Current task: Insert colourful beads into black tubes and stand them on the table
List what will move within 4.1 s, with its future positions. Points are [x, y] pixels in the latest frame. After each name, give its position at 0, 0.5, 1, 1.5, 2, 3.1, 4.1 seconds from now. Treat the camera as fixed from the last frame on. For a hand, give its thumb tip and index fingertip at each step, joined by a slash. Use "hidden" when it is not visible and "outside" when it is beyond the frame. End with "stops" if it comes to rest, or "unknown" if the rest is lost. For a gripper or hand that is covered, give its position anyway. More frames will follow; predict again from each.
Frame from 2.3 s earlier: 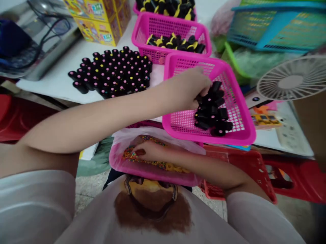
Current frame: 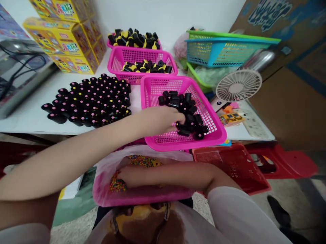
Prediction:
black tube with pink dot: hidden [182, 121] [125, 178] [126, 175] [122, 174] hidden hidden
left hand: [171, 127]/[177, 123] [178, 131]/[179, 125] [129, 181]/[123, 181] [128, 175]/[128, 168] [127, 176]/[123, 167] [144, 111]/[141, 104] [121, 187]/[120, 178]
right hand: [127, 182]/[123, 185] [131, 179]/[122, 180] [131, 173]/[124, 176] [133, 176]/[127, 181] [135, 169]/[122, 183] [123, 182]/[119, 189] [128, 173]/[120, 174]

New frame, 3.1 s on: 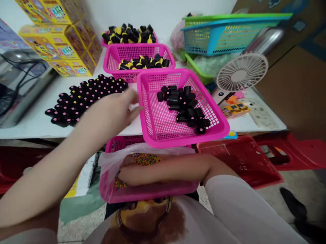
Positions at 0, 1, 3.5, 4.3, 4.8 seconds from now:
black tube with pink dot: hidden [116, 184] [48, 122] stops
black tube with yellow dot: hidden hidden hidden [118, 184] [124, 176]
left hand: [139, 109]/[136, 103] [124, 184]/[122, 176] [180, 122]/[184, 113] [126, 183]/[125, 176] [133, 179]/[131, 170]
right hand: [127, 179]/[124, 186] [130, 171]/[122, 172] [128, 175]/[126, 177] [134, 171]/[126, 173] [129, 169]/[123, 172]

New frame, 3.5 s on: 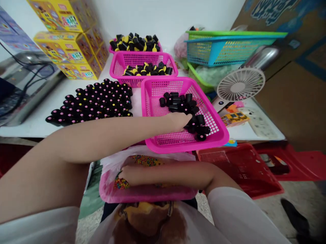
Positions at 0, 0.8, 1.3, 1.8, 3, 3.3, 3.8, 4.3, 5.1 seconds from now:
black tube with yellow dot: hidden [118, 187] [124, 179] [126, 132] [126, 125] [126, 124] [126, 124] [126, 124] hidden
black tube with yellow dot: hidden hidden hidden hidden hidden [108, 154] [120, 180] [121, 176] [123, 126]
left hand: [182, 128]/[186, 120] [126, 187]/[126, 180] [133, 183]/[132, 173] [130, 136]/[129, 128] [167, 103]/[166, 98] [117, 155]/[123, 147] [126, 183]/[126, 173] [126, 179]/[129, 168] [126, 131]/[124, 118]
right hand: [127, 178]/[126, 181] [134, 175]/[126, 177] [130, 172]/[124, 175] [150, 173]/[139, 179] [131, 177]/[123, 182] [131, 182]/[124, 183] [130, 175]/[119, 177] [134, 177]/[125, 180] [144, 169]/[142, 169]

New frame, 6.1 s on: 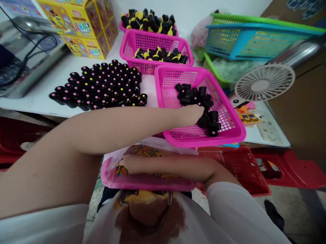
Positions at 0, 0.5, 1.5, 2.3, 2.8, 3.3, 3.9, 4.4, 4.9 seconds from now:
black tube with pink dot: hidden [189, 107] [130, 164] [44, 111] [51, 95] stops
black tube with pink dot: hidden hidden hidden hidden hidden hidden [156, 111] [123, 170] [127, 165]
left hand: [196, 118]/[199, 117] [185, 108]/[187, 110] [135, 169]/[136, 160] [55, 114]/[46, 107] [56, 99]/[41, 82] [183, 108]/[188, 104] [161, 117]/[169, 111] [128, 170]/[128, 165] [135, 166]/[134, 159]
right hand: [127, 168]/[125, 171] [130, 167]/[120, 168] [136, 163]/[124, 162] [158, 161]/[141, 166] [149, 157]/[143, 160] unknown

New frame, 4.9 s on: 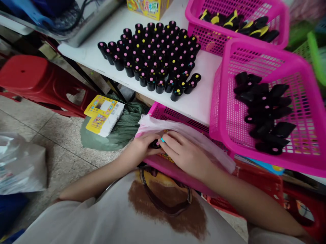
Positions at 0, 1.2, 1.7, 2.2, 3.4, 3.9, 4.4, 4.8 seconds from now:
black tube with pink dot: [155, 144] [104, 31] [107, 35] [110, 39] stops
black tube with pink dot: hidden hidden hidden hidden [158, 147] [159, 148] [160, 145] [149, 136]
left hand: [162, 148]/[163, 141] [124, 33]/[108, 33] outside unknown
right hand: [165, 148]/[154, 146] [172, 147]/[160, 147] unknown

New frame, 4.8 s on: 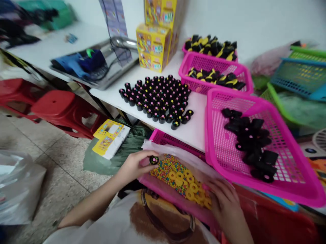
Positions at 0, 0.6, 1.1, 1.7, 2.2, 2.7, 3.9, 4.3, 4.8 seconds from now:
black tube with pink dot: [154, 160] [121, 74] [129, 83] hidden hidden hidden hidden hidden hidden
left hand: [157, 165]/[158, 158] [126, 77]/[124, 74] [137, 80]/[134, 78] [132, 97]/[115, 82] [177, 126]/[161, 106] [171, 122]/[155, 106] [139, 101]/[119, 90] [162, 121]/[140, 98] [156, 118]/[139, 92]
right hand: [212, 192]/[204, 185] [206, 182]/[201, 175] [208, 184]/[199, 175] [205, 181]/[196, 173] [201, 179]/[194, 172] [201, 182]/[195, 172] [176, 109]/[199, 105] [162, 122]/[191, 99] [159, 118]/[185, 96]

